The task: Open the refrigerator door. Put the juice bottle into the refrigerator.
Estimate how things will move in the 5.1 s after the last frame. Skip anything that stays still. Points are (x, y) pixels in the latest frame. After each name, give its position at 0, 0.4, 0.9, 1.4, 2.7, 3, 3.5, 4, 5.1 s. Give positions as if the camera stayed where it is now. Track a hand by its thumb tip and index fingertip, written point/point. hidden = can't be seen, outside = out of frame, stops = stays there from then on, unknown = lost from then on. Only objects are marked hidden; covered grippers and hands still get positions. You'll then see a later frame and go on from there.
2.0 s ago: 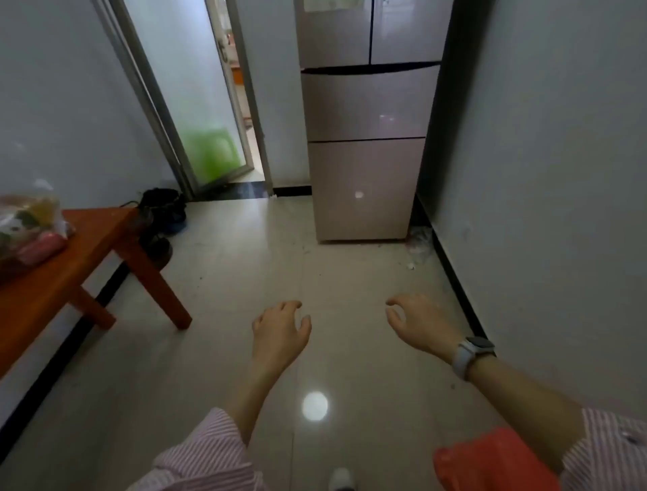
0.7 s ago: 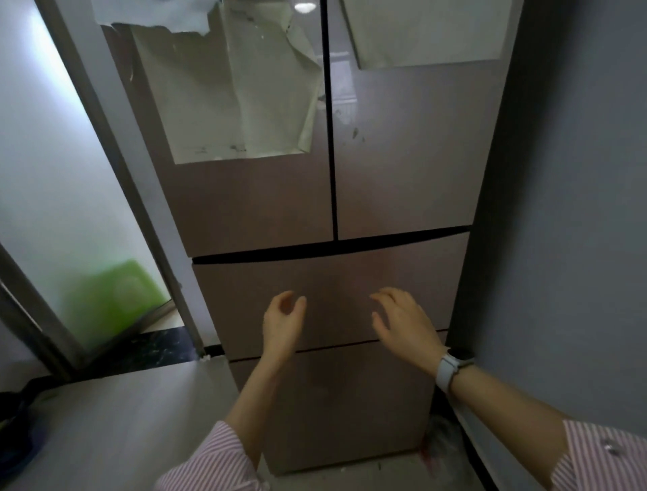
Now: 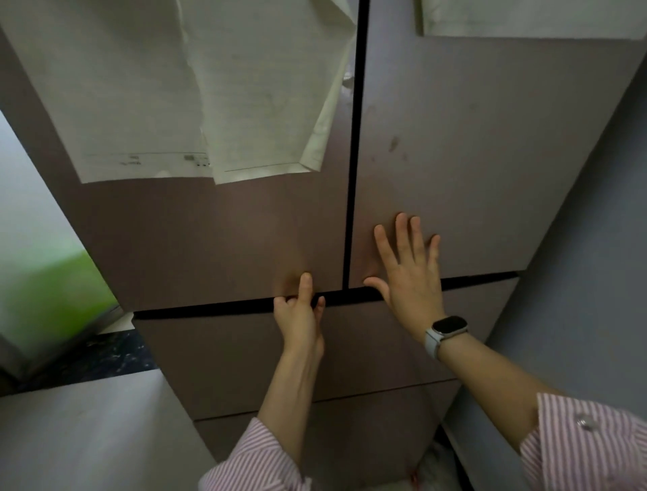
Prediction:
left upper refrigerator door: (202, 152) (198, 156) (197, 184) outside outside stops
right upper refrigerator door: (475, 137) (475, 137) (475, 137) (475, 137) (534, 11) (532, 19) outside outside hidden
left hand: (306, 275)/(299, 279) (297, 300)/(300, 306) (258, 375)/(230, 366) outside (383, 237)/(343, 183) (409, 254)/(353, 193) (557, 352)/(510, 253) outside unknown
right hand: (366, 282)/(380, 219) (371, 279)/(381, 221) (331, 322)/(352, 263) outside/(249, 446) (366, 182)/(370, 167) (373, 190)/(373, 169) (616, 319)/(620, 261) outside outside

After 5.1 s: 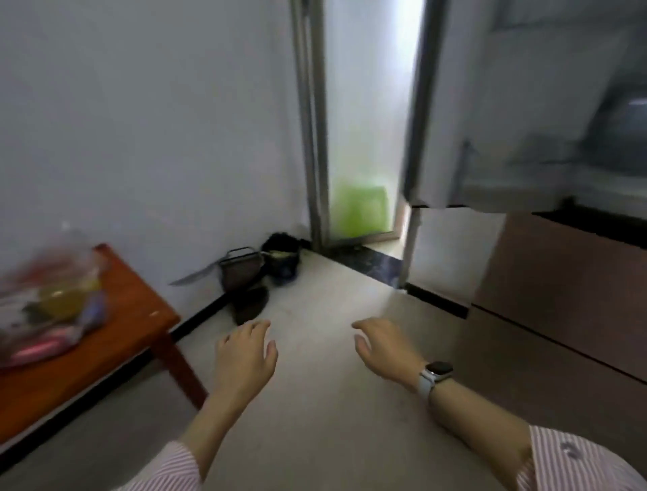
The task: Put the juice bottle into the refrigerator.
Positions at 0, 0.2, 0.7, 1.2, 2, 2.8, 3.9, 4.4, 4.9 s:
large orange juice bottle: (35, 309) (35, 309) (35, 309) (35, 309) (35, 309) (35, 309) (27, 338) (18, 338) (8, 341)
clear plastic shopping bag with red print: (49, 309) (49, 309) (49, 309) (25, 325) (17, 342) (27, 329) (30, 333) (2, 320) (24, 324)
left hand: (270, 343)/(266, 329) (100, 385)/(95, 367) outside (22, 296)/(26, 288) (59, 327)/(57, 315) outside outside outside outside
right hand: (354, 331)/(351, 318) (204, 343)/(203, 331) (25, 302)/(26, 304) (53, 272)/(67, 282) (91, 292)/(87, 299) outside outside outside outside

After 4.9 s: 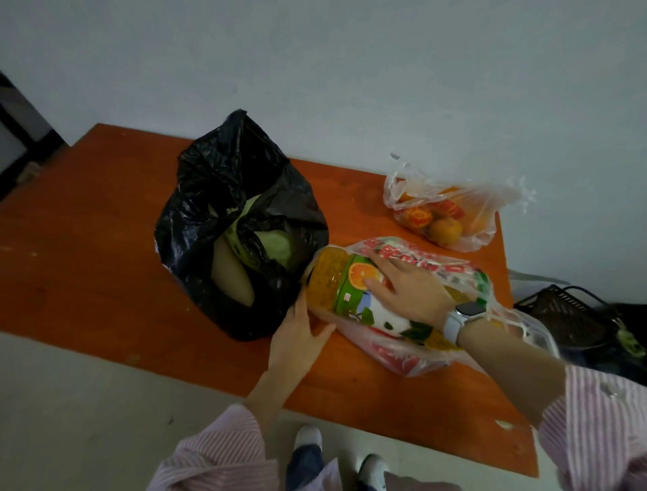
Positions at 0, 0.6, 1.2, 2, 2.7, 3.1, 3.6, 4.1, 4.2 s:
large orange juice bottle: (382, 302) (382, 300) (386, 300) (386, 302) (377, 284) (442, 227) outside hidden hidden
clear plastic shopping bag with red print: (409, 307) (433, 313) (435, 315) (430, 322) (430, 322) (430, 322) (430, 322) hidden hidden
left hand: (334, 322)/(303, 282) (436, 348)/(447, 279) (428, 351)/(442, 284) (440, 351)/(441, 285) (399, 314)/(375, 218) (492, 251)/(453, 97) unknown
right hand: (363, 278)/(367, 247) (492, 353)/(496, 318) (520, 340)/(525, 339) (521, 351)/(519, 354) (452, 186)/(442, 226) outside unknown

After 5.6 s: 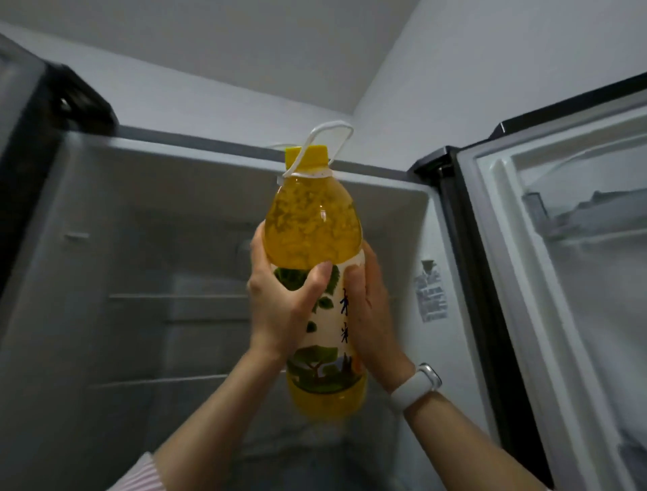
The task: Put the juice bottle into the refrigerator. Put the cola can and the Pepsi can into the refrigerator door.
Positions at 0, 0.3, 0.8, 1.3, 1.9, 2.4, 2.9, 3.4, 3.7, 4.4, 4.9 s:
large orange juice bottle: (317, 289) (310, 250) (318, 275) (320, 310) (332, 333) (338, 332) (329, 335) (335, 334) (335, 334) hidden hidden
left hand: (327, 261)/(277, 212) (325, 234)/(277, 184) (324, 269)/(286, 217) (318, 337)/(300, 278) (314, 357)/(314, 307) (296, 349)/(289, 325) (288, 379)/(280, 355) (279, 417)/(277, 369) outside unknown
right hand: (348, 261)/(345, 232) (341, 237)/(343, 209) (339, 271)/(348, 244) (325, 327)/(336, 288) (379, 313)/(373, 297) (342, 337)/(352, 310) (334, 347)/(346, 320) (349, 424)/(348, 385) outside unknown

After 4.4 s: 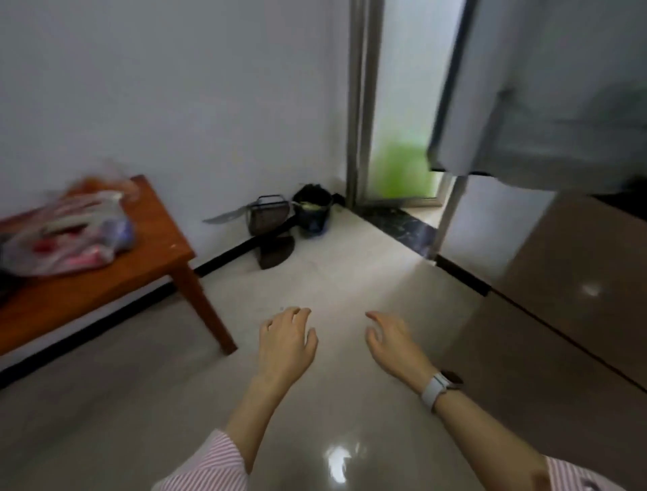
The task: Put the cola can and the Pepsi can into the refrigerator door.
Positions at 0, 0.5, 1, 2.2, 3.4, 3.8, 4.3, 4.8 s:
red cola can: hidden (75, 262) (75, 262) (80, 258) (30, 247) (23, 252) (24, 254) (17, 247)
blue Pepsi can: (121, 235) (121, 235) (121, 235) (121, 235) (117, 239) (118, 242) (117, 244) (112, 255)
left hand: (311, 330)/(309, 316) (0, 365)/(3, 354) (15, 260)/(25, 259) (74, 272)/(72, 256) (44, 249)/(23, 241) (36, 255)/(11, 248) (37, 258)/(16, 248) (33, 248)/(7, 241)
right hand: (368, 324)/(368, 308) (85, 325)/(91, 321) (53, 239)/(59, 236) (109, 248)/(98, 239) (99, 240)/(98, 234) (98, 240)/(97, 235) (98, 235)/(88, 233) (92, 253)/(95, 239)

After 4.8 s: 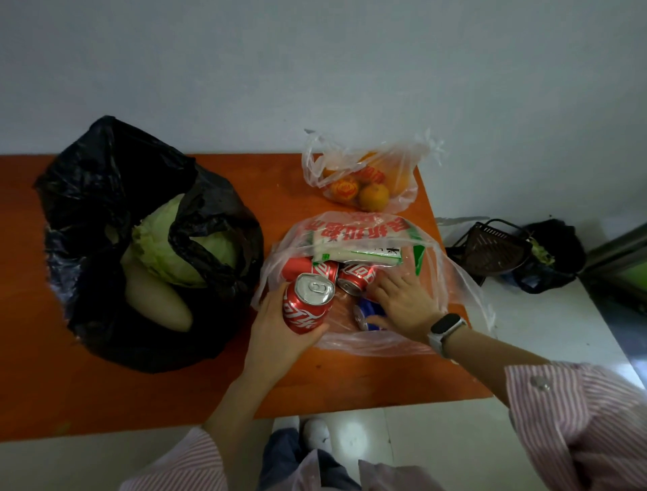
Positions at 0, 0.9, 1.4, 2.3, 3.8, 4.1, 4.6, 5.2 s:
red cola can: (307, 303) (308, 299) outside hidden hidden hidden hidden hidden
blue Pepsi can: (374, 310) (387, 330) outside hidden hidden hidden hidden hidden
left hand: (330, 326)/(294, 279) (329, 316)/(315, 269) outside unknown
right hand: (372, 324)/(375, 291) (362, 341)/(400, 303) outside unknown

